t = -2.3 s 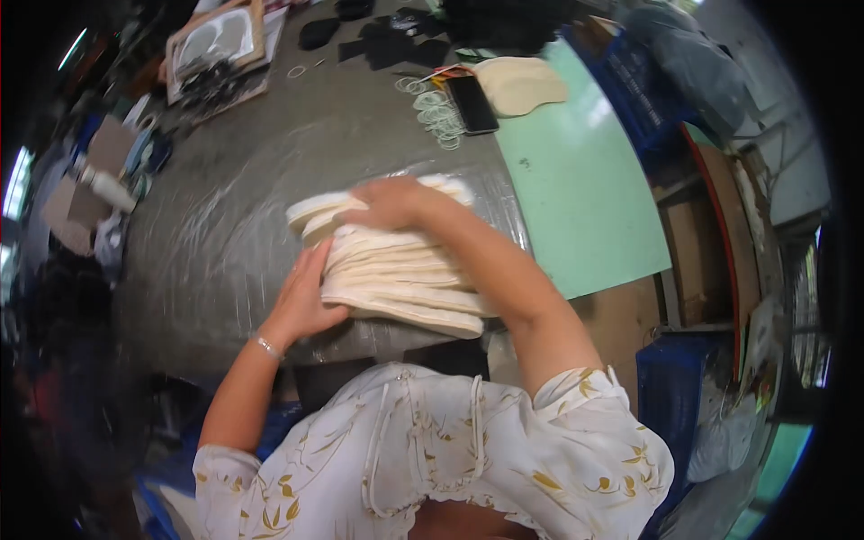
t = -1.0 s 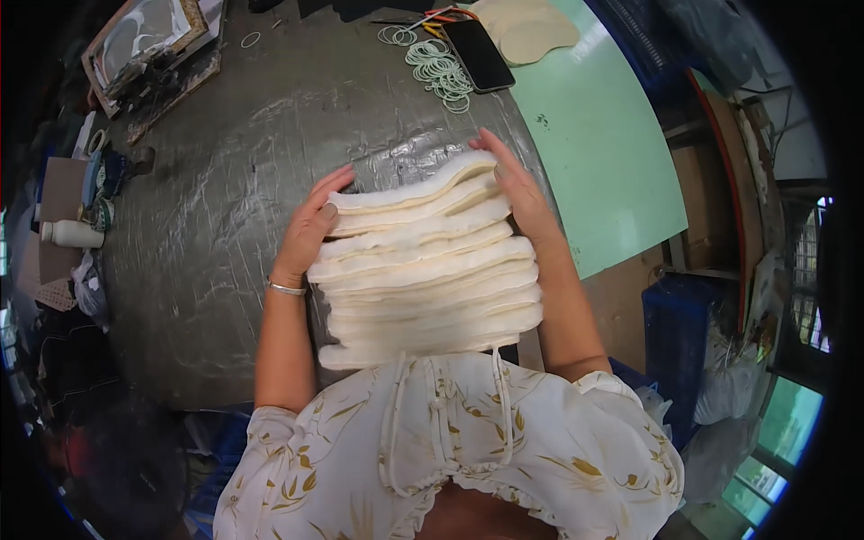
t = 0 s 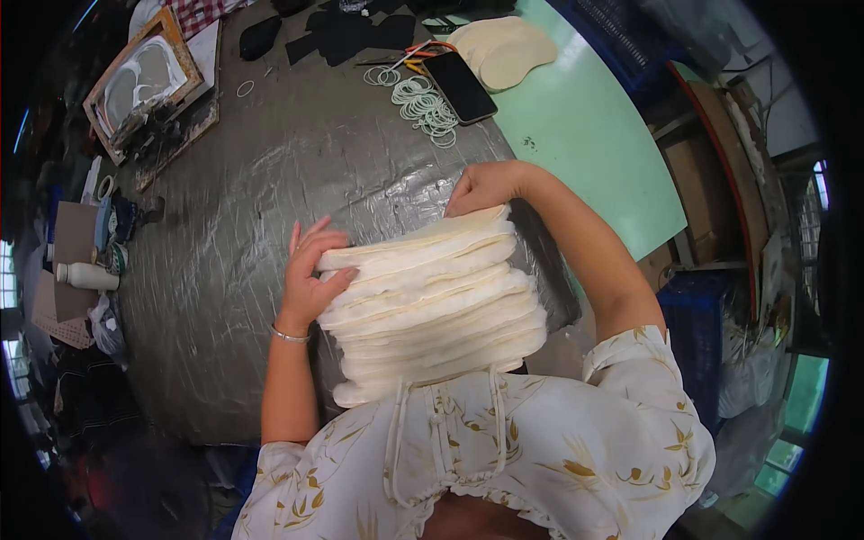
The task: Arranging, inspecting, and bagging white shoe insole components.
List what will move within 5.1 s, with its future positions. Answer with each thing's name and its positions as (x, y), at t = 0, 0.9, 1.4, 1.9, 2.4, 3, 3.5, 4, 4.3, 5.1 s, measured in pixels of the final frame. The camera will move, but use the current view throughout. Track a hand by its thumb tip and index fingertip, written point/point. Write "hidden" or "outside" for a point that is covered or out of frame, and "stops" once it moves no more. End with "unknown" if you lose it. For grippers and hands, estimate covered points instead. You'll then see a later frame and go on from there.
stack of cream fleece insoles: (429, 304) (438, 307) (395, 271) (384, 270) (301, 225) (210, 279) (237, 275) (318, 250) (359, 268) (466, 297)
left hand: (351, 272)/(341, 239) (405, 305)/(401, 243) (399, 312)/(380, 232) (395, 301)/(366, 219) (297, 259)/(271, 225) (207, 315)/(229, 270) (232, 318)/(254, 261) (305, 293)/(323, 215) (367, 301)/(384, 216) (449, 317)/(468, 252)
right hand: (453, 216)/(451, 213) (455, 359)/(426, 327) (411, 299)/(386, 218) (411, 292)/(384, 218) (457, 148)/(454, 131) (401, 82)/(406, 78) (441, 81)/(444, 83) (375, 208)/(376, 200) (397, 219)/(385, 202) (574, 186)/(514, 159)

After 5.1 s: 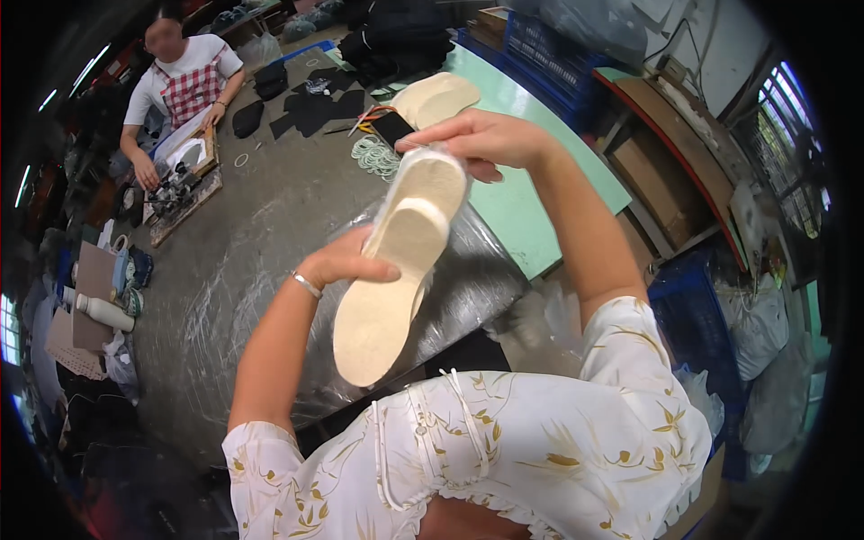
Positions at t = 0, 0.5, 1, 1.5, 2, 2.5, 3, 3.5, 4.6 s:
stack of cream fleece insoles: (402, 256) (412, 231) (436, 247) (528, 310) (554, 333) (630, 389) (601, 382) (592, 354) (514, 337)
pale green rubber band: hidden (435, 218) (433, 241) (527, 300) (610, 348) (650, 373) (606, 371) (587, 350) hidden
clear plastic bag of insoles: (543, 324) (543, 324) (543, 324) (543, 324) (543, 324) (543, 324) (542, 320) (515, 315) (548, 315)
left hand: (395, 277)/(410, 240) (415, 227)/(418, 227) (440, 255)/(441, 231) (522, 290)/(498, 263) (559, 320)/(536, 295) (581, 322)/(561, 318) (555, 340)/(520, 329) (504, 348)/(501, 352) (533, 303)/(534, 309)
right hand: (444, 154)/(404, 151) (473, 240)/(471, 245) (447, 268)/(443, 202) (538, 333)/(521, 282) (559, 350)/(543, 316) (609, 415)/(599, 400) (606, 400)/(595, 392) (606, 359)/(592, 363) (514, 330)/(502, 331)

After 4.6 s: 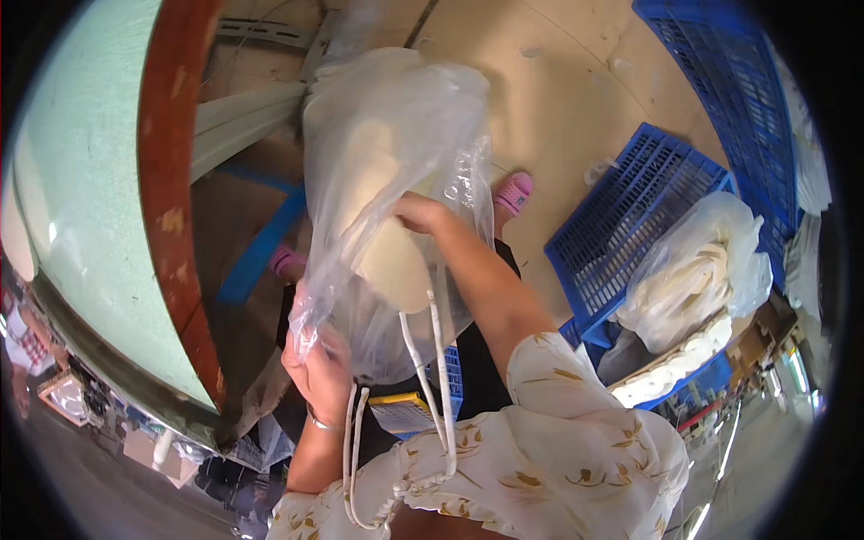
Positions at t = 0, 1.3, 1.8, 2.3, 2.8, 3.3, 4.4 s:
clear plastic bag of insoles: (398, 196) (609, 294) stops
brown cardboard sheet: (671, 364) (647, 344) (662, 362) (717, 378) (675, 451) (549, 534) (397, 516)
batch of white fleece insoles: (672, 367) (650, 350) (662, 362) (720, 372) (696, 441) outside (362, 515)
left hand: (290, 326)/(307, 311) (651, 332)/(655, 321) (662, 345)/(662, 333) (681, 423)/(686, 410) (534, 530)/(541, 529) (530, 536)/(526, 531) (387, 517)/(381, 510)
right hand: (368, 217)/(361, 210) (615, 361)/(620, 357) (621, 392)/(628, 382) (644, 431)/(655, 414) (604, 505)/(625, 495) (649, 516)/(642, 515) (509, 537)/(501, 529)

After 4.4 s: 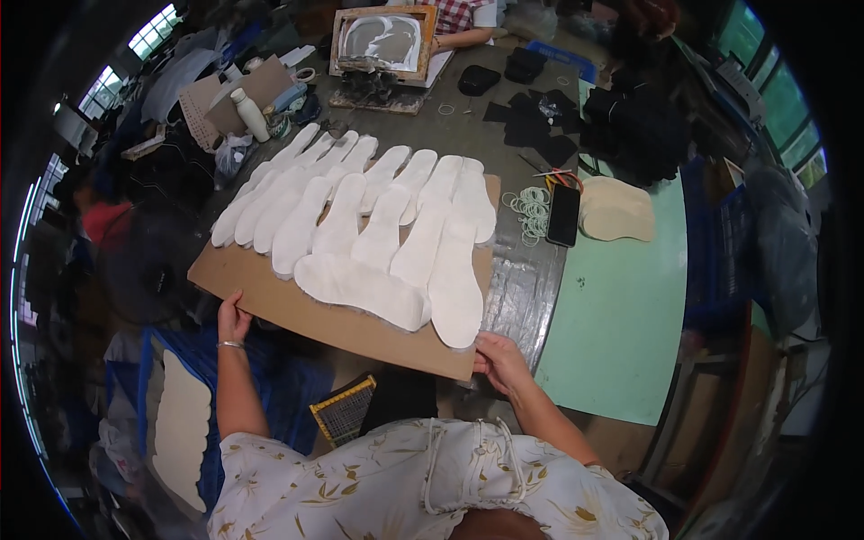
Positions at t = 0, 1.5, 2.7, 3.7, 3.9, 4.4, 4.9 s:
brown cardboard sheet: (358, 263) (335, 330) (646, 458) outside outside outside outside
batch of white fleece insoles: (367, 223) (353, 193) hidden hidden hidden (402, 193) (402, 193)
left hand: (239, 289)/(245, 281) (230, 338)/(230, 331) (420, 463)/(435, 437) (553, 447)/(553, 440) (566, 465)/(566, 457) (444, 408)/(444, 404) (436, 446)/(441, 440)
right hand: (479, 335)/(464, 334) (452, 402)/(441, 394) (582, 535)/(602, 492) outside outside (468, 502)/(468, 498) (492, 513)/(484, 508)

